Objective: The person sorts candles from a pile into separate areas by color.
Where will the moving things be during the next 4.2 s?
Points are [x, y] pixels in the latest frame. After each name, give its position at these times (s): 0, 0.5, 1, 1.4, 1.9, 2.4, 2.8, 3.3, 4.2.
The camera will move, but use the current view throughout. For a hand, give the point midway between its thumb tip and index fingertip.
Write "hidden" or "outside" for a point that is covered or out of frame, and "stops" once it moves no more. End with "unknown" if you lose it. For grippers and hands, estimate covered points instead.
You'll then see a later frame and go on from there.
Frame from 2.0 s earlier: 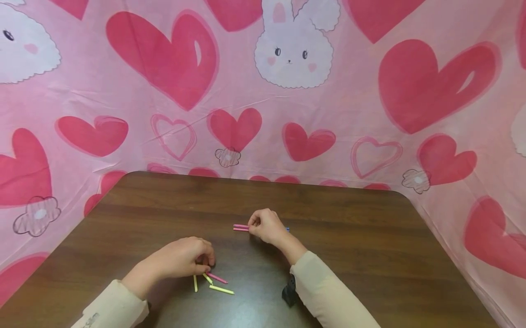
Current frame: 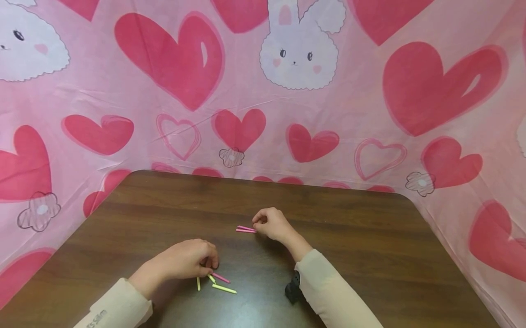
pink candle: [220, 278] [220, 278] [221, 276] [222, 274] [222, 272] [219, 269] [219, 262] [229, 248] [238, 229]
left hand: [210, 274] [211, 275] [211, 273] [212, 273] [210, 271] [207, 270] [207, 265] [216, 250] [229, 232]
right hand: [253, 227] [253, 228] [250, 241] [247, 253] [244, 268] [238, 280] [234, 286] [233, 288] [231, 292]

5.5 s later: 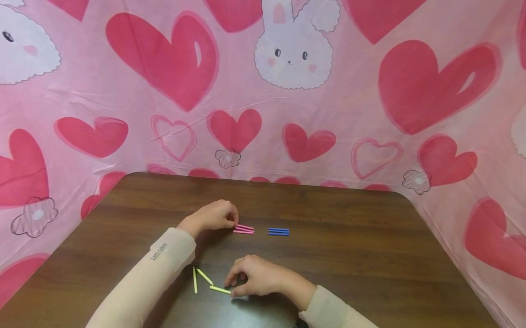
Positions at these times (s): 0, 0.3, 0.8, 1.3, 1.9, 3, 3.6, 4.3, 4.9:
yellow candle: [221, 290] [221, 290] [220, 291] [219, 293] [218, 291] [218, 288] [222, 274] [224, 254] [219, 240]
left hand: [235, 228] [235, 229] [229, 228] [216, 229] [200, 234] [199, 240] [194, 248] [192, 258] [195, 267]
right hand: [228, 296] [228, 296] [224, 299] [225, 301] [227, 294] [228, 291] [232, 278] [232, 260] [226, 245]

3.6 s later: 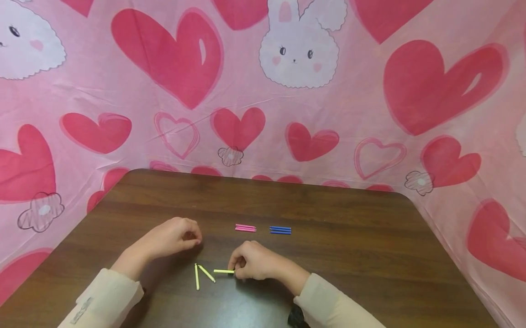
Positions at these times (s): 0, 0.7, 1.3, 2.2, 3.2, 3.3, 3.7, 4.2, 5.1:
yellow candle: [224, 272] [227, 252] [222, 238] [214, 229] [217, 230] stops
left hand: [197, 246] [194, 256] [198, 264] [201, 267] stops
right hand: [234, 276] [235, 257] [229, 243] [220, 233] [221, 231] [220, 229] [233, 219] [241, 234] [226, 266]

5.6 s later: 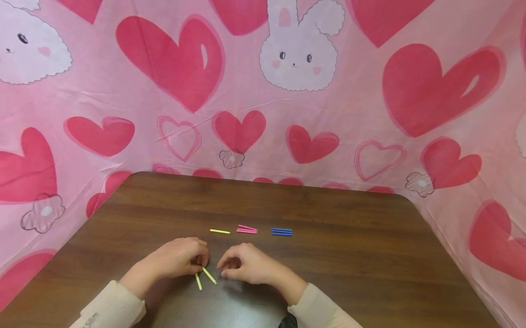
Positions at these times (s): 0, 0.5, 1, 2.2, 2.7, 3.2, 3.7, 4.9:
yellow candle: [209, 275] [208, 270] [200, 261] [206, 232] [215, 225] [219, 223] [221, 225] [220, 229]
left hand: [199, 272] [197, 271] [184, 263] [192, 236] [201, 229] [206, 226] stops
right hand: [219, 276] [212, 283] [206, 286] [197, 284] [189, 285] [192, 283] [196, 282] [202, 279]

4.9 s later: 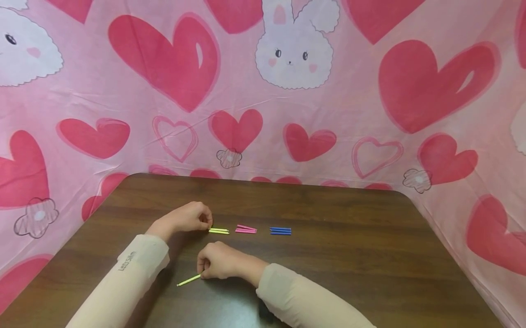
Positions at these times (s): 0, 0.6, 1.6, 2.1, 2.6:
yellow candle: [189, 281] [190, 282] [213, 264] [219, 243] [219, 228]
left hand: [207, 229] [199, 226] [183, 234] [184, 241] [189, 249]
right hand: [201, 280] [201, 280] [225, 264] [229, 245] [230, 232]

